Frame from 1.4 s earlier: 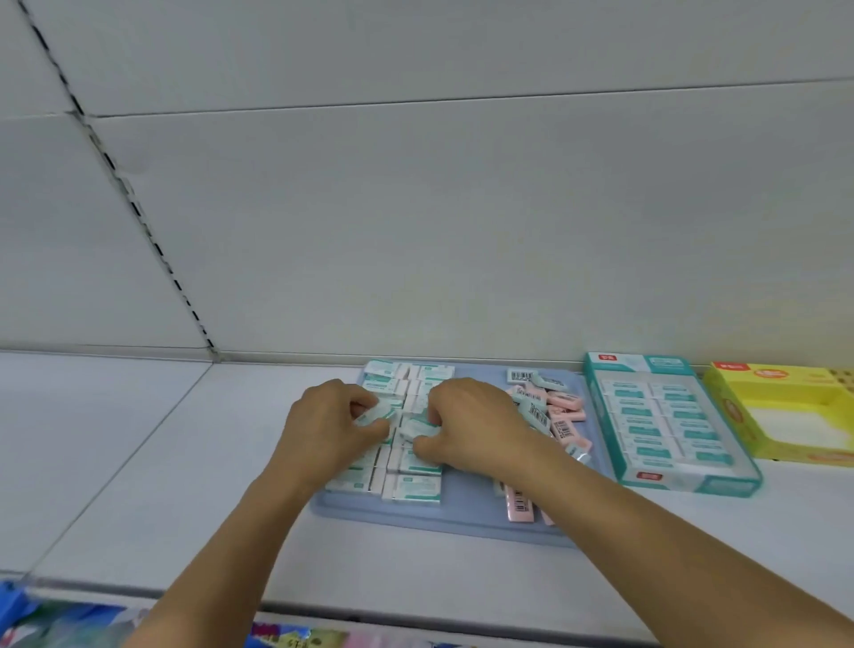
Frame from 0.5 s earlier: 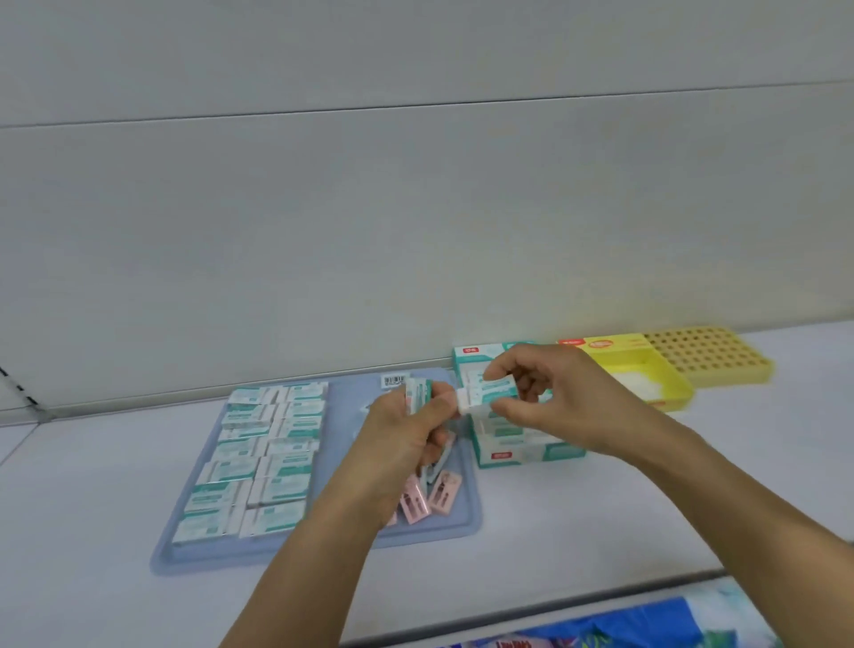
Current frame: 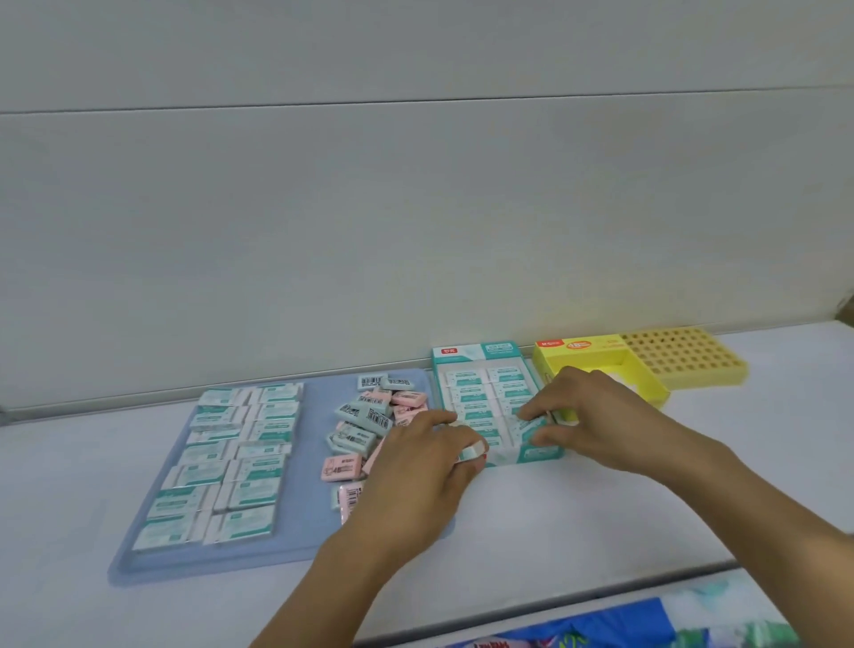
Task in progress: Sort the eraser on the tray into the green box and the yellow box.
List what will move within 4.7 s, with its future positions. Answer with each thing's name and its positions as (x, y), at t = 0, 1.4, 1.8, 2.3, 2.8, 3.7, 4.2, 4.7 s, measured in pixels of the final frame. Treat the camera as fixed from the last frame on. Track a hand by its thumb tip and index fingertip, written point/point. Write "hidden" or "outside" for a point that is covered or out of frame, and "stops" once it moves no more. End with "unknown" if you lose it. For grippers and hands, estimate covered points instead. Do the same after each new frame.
white and green eraser: (471, 450) (470, 394) (465, 369) (450, 374) (461, 373) stops
white and green eraser: hidden hidden hidden hidden (255, 431) (356, 380) (443, 365) (480, 342)
white and green eraser: hidden hidden hidden hidden hidden (313, 390) (406, 364) (410, 368)
left hand: (481, 447)/(488, 431) (465, 400)/(461, 389) (481, 423)/(461, 375) (482, 435)/(449, 376) (220, 412)/(209, 377) (332, 368)/(343, 366) (428, 350)/(436, 354) (421, 351)/(438, 366)
right hand: (531, 432)/(514, 410) (486, 390)/(478, 379) (484, 356)/(489, 352) (462, 362)/(471, 373) (270, 422)/(276, 410) (375, 373)/(362, 377) (458, 366)/(461, 378) (481, 356)/(480, 336)

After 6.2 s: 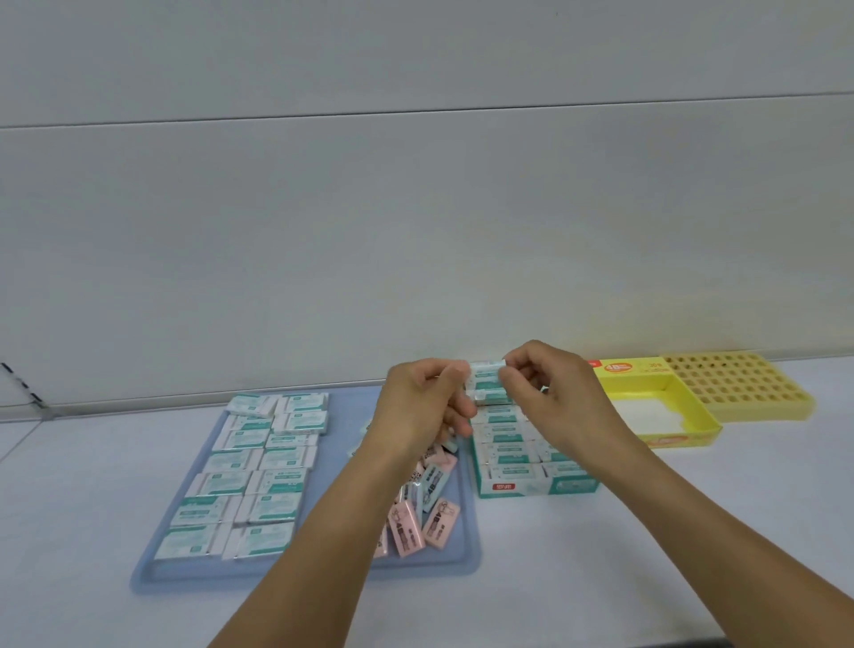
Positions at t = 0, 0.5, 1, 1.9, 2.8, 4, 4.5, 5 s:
white and green eraser: (486, 377) (495, 409) stops
white and green eraser: hidden hidden hidden (291, 427) (538, 390) hidden hidden (530, 415)
white and green eraser: hidden hidden hidden (256, 426) (431, 391) (487, 416) (494, 431) hidden
left hand: (459, 365)/(468, 372) (501, 449)/(484, 398) (498, 438)/(482, 403) (255, 408)/(256, 399) (429, 378)/(453, 383) (475, 400)/(477, 381) (495, 465)/(479, 415) (254, 444)/(251, 398)
right hand: (504, 368)/(502, 378) (515, 401)/(519, 415) (492, 400)/(494, 403) (301, 425)/(311, 418) (545, 385)/(541, 367) (482, 432)/(482, 405) (506, 430)/(494, 423) (360, 420)/(353, 401)

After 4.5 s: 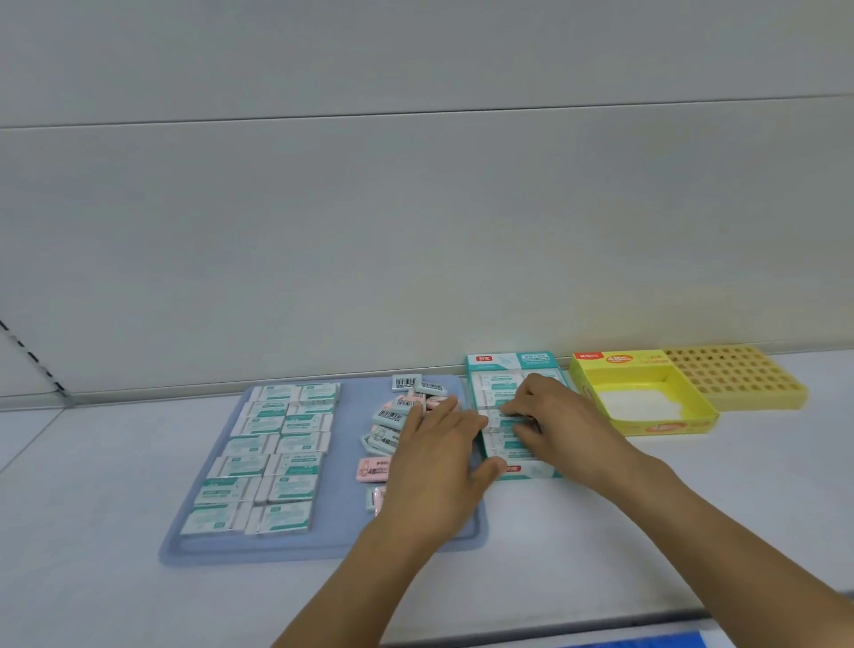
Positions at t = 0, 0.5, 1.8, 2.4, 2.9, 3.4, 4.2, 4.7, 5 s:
white and green eraser: hidden hidden (424, 402) (546, 415) (552, 415) hidden hidden (550, 417) (550, 417)
white and green eraser: hidden hidden (320, 411) (451, 408) (458, 408) (468, 386) (505, 439) (515, 439) (515, 439)
left hand: (503, 449)/(487, 403) (273, 428)/(269, 385) (321, 413)/(329, 418) (441, 396)/(472, 398) (474, 415)/(462, 356) (483, 399)/(488, 373) (501, 458)/(489, 405) (256, 440)/(255, 412) (274, 441)/(262, 420)
right hand: (513, 417)/(501, 411) (375, 405)/(367, 387) (422, 393)/(418, 398) (553, 410)/(529, 400) (542, 405)/(538, 406) (483, 402)/(480, 395) (521, 438)/(517, 440) (316, 418)/(312, 420) (289, 433)/(313, 425)

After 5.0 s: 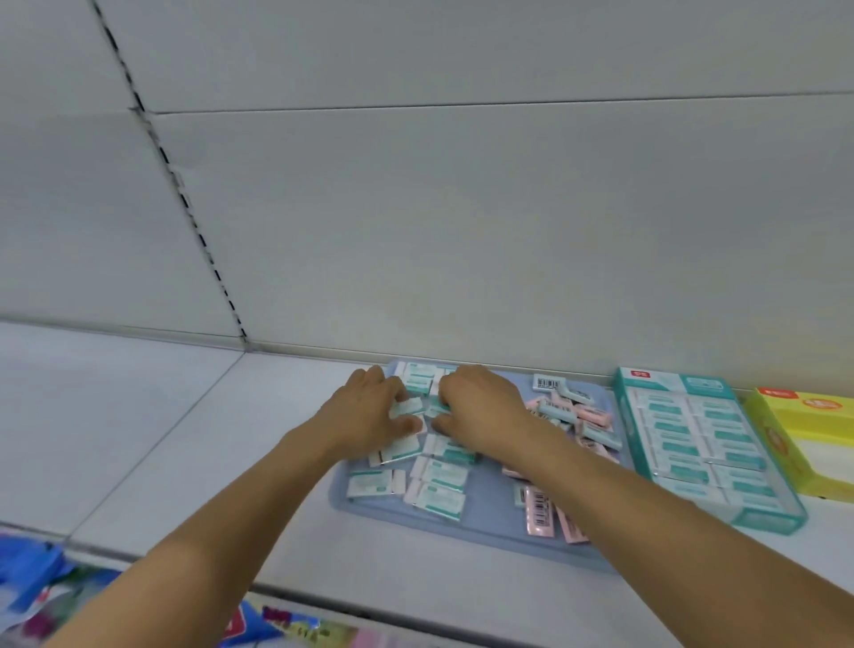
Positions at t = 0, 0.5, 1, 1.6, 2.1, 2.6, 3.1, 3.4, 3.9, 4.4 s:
white and green eraser: (438, 408) (522, 382) (642, 395) (739, 460) (744, 472) hidden hidden hidden hidden (746, 476)
white and green eraser: (406, 408) (443, 400) (570, 396) (614, 416) (642, 414) (709, 414) (692, 458) (688, 477) (689, 483) (691, 488)
left hand: (420, 417)/(406, 394) (458, 369)/(458, 371) (611, 383)/(620, 426) (615, 408)/(639, 410) (636, 411)/(636, 401) (705, 431)/(712, 405) (681, 466)/(686, 432) (681, 494)/(684, 472) (631, 491)/(642, 448) (412, 452)/(396, 407)
right hand: (434, 412)/(461, 409) (523, 385)/(528, 362) (672, 378)/(669, 400) (736, 460)/(724, 430) (723, 463)/(711, 428) (705, 440)/(713, 404) (721, 480)/(721, 456) (712, 495)/(698, 468) (655, 445)/(646, 450) (464, 445)/(469, 433)

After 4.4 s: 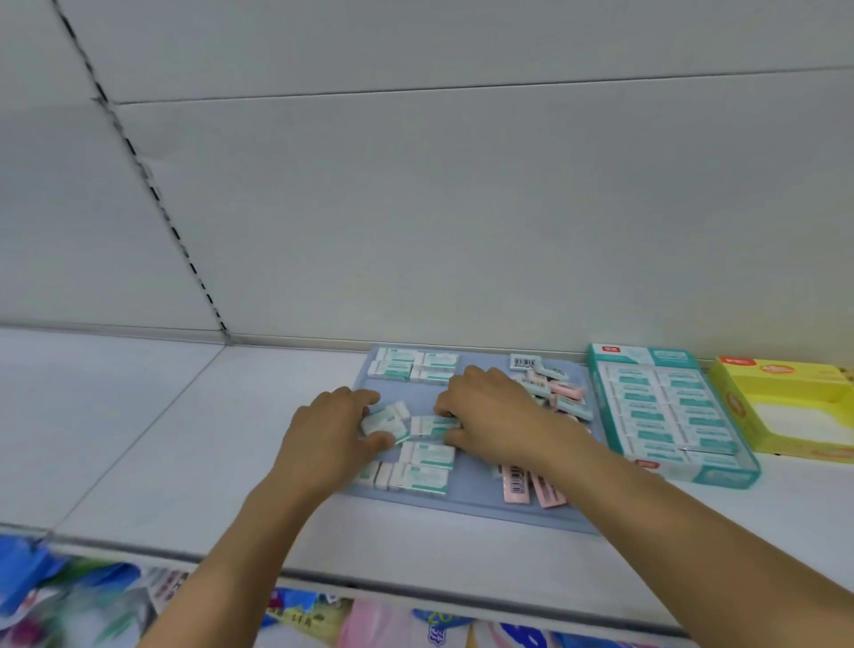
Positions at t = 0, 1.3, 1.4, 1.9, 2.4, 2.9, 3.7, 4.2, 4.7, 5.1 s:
white and green eraser: (435, 428) (731, 455) (729, 455) hidden hidden hidden hidden (722, 456) stops
white and green eraser: (384, 424) (601, 382) (604, 385) (635, 389) (666, 405) (680, 392) (646, 378) (628, 370) stops
white and green eraser: hidden hidden hidden hidden hidden hidden hidden (435, 369) (481, 360) (685, 345)
white and green eraser: hidden hidden hidden hidden hidden hidden hidden (399, 380) (426, 355) (532, 367)
left hand: (394, 433)/(377, 390) (571, 381)/(597, 370) (575, 387)/(600, 374) (621, 405)/(623, 378) (651, 390)/(657, 381) (641, 412)/(640, 388) (565, 387)/(571, 367) (395, 386)/(397, 367) (437, 357)/(438, 351) (522, 358)/(542, 354)
right hand: (444, 423)/(449, 412) (744, 451)/(719, 438) (742, 450)/(711, 435) (708, 426)/(685, 415) (657, 417)/(674, 414) (679, 406)/(687, 390) (596, 353)/(589, 345) (442, 373)/(443, 352) (497, 360)/(488, 357) (711, 339)/(699, 337)

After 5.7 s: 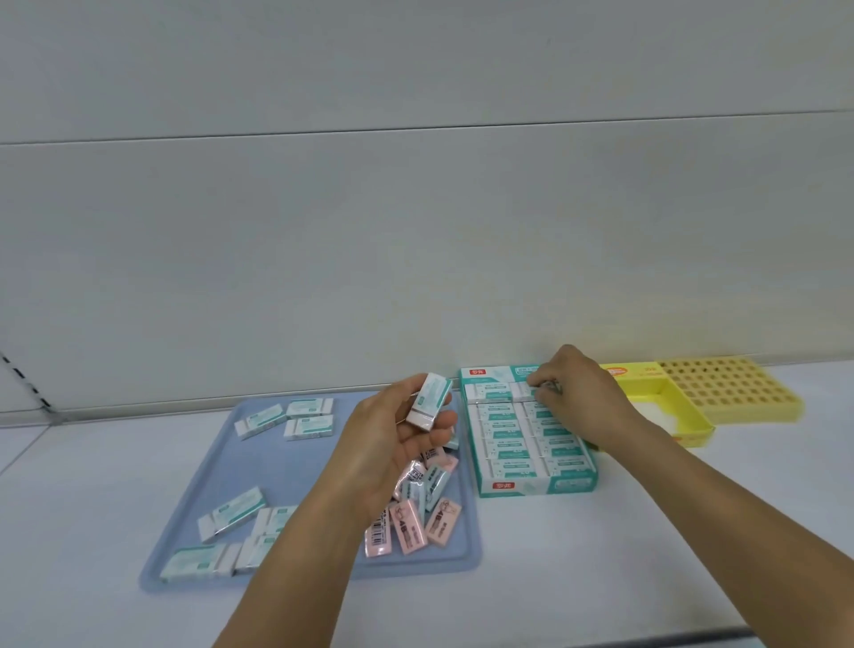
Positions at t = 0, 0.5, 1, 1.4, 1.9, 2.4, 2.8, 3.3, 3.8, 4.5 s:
white and green eraser: (428, 401) (487, 396) (484, 411) (488, 410) stops
white and green eraser: (308, 428) (308, 428) (308, 428) (308, 428) (312, 430) (328, 414) (407, 408) (541, 409) hidden hidden
white and green eraser: (260, 421) (260, 421) (260, 421) (260, 421) (272, 428) (270, 448) (356, 417) (424, 409) (464, 415) (497, 430)
left hand: (419, 382)/(438, 384) (461, 401)/(470, 371) (485, 445)/(482, 427) (384, 430)/(390, 396) (268, 436)/(269, 406) (284, 408)/(296, 414) (389, 404)/(392, 418) (417, 404)/(443, 405) (452, 400)/(474, 400) (501, 468)/(479, 399)
right hand: (536, 383)/(530, 381) (493, 383)/(488, 385) (498, 412)/(487, 411) (421, 406)/(411, 394) (315, 429)/(323, 412) (343, 395)/(323, 399) (407, 418)/(404, 392) (546, 406)/(537, 388) (488, 410)/(469, 367) (501, 426)/(496, 419)

